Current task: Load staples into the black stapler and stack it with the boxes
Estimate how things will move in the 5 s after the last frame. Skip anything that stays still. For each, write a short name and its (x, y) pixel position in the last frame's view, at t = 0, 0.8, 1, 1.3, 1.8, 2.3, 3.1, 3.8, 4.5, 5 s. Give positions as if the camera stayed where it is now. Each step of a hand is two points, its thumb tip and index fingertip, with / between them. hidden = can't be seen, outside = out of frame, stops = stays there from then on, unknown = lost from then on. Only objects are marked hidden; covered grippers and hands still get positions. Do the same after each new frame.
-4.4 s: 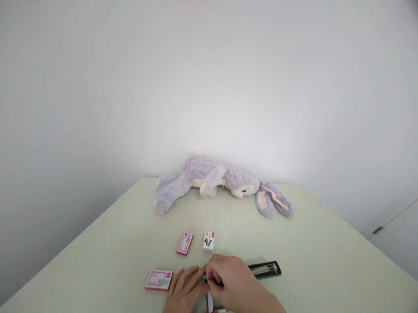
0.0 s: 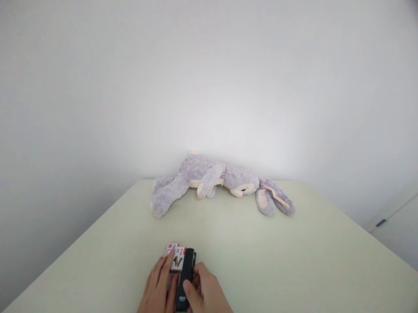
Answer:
black stapler: (186, 276) (160, 258) stops
red and white staple box: (173, 287) (148, 269) (144, 269) stops
pink-bordered flat box: (170, 250) (146, 242) stops
small white staple remover box: (178, 259) (153, 243) stops
left hand: (172, 279)/(173, 255) (146, 256)/(144, 237) (140, 268)/(139, 246) (218, 282)/(216, 255) stops
right hand: (181, 282)/(185, 278) (171, 261)/(175, 245) (216, 268)/(217, 245) (231, 275)/(232, 250) stops

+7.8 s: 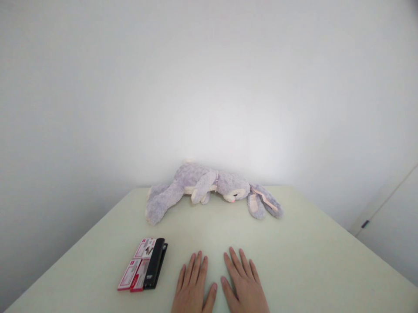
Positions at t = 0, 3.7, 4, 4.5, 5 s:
red and white staple box: (139, 276) (229, 298) (225, 300) (224, 300) (230, 303)
silver strip of staples: hidden hidden (222, 297) (228, 288) (229, 297)

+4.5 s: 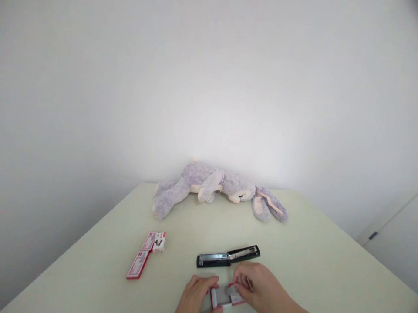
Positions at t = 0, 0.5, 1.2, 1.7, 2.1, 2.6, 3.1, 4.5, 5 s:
black stapler: (228, 257) (228, 257) (237, 266) (236, 266) (237, 268) (219, 270) (238, 262) (226, 274) (227, 273)
red and white staple box: (229, 296) (235, 299) (225, 295) (225, 295) (225, 295) (225, 295) (215, 289) (216, 285) hidden
pink-bordered flat box: (138, 264) (138, 264) (138, 264) (138, 264) (138, 264) (138, 264) (138, 264) hidden (217, 284)
silver strip of staples: (231, 285) (232, 294) (218, 271) (215, 272) hidden hidden hidden hidden hidden
right hand: (242, 287)/(234, 288) outside/(233, 291) (220, 273)/(218, 279) (225, 282)/(221, 278) (254, 264)/(250, 256) (224, 279)/(224, 274) (233, 259)/(235, 258) (226, 271)/(224, 266) (226, 270)/(223, 267)

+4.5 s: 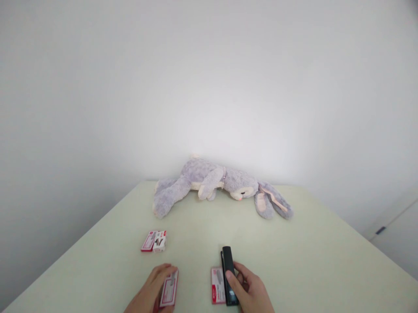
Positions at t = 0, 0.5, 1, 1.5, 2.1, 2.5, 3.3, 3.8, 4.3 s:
black stapler: (229, 274) (229, 273) (229, 275) (229, 274) (229, 274) (230, 276) (239, 273) (304, 264) (304, 263)
pink-bordered flat box: (149, 241) (149, 241) (148, 242) (165, 269) (219, 282) (219, 283) (229, 282) (299, 270) (298, 271)
small white staple remover box: (159, 241) (159, 241) (159, 241) (159, 241) (159, 241) (166, 239) (226, 254) (284, 247) (282, 248)
right hand: (229, 271)/(226, 265) (228, 271)/(226, 267) (229, 271)/(226, 265) (230, 270)/(227, 265) (231, 272)/(226, 267) (223, 306)/(237, 263) (238, 305)/(235, 270) (312, 291)/(304, 259) (242, 297)/(235, 269)

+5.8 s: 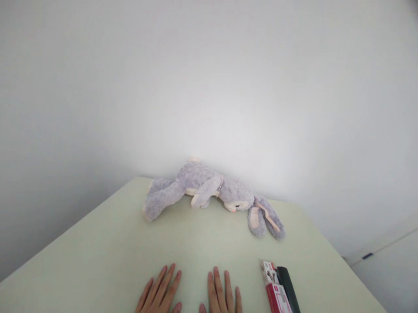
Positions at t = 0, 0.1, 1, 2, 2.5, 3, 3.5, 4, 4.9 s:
black stapler: (288, 290) (288, 290) (288, 290) (288, 290) (288, 290) (288, 291) (208, 287) (225, 291) (225, 288)
pink-bordered flat box: (281, 299) (281, 299) (281, 299) (281, 299) (281, 299) (281, 300) (197, 296) (175, 272) (154, 270)
small white staple remover box: (269, 272) (269, 272) (269, 272) (269, 272) (269, 272) (270, 272) (201, 268) (197, 264) (197, 264)
left hand: (176, 301)/(183, 275) (177, 303)/(182, 274) (180, 307)/(180, 273) (177, 302)/(183, 271) (180, 301)/(184, 272) (272, 289)/(268, 278) (199, 284)/(202, 272) (182, 274)/(181, 254) (189, 291)/(192, 275)

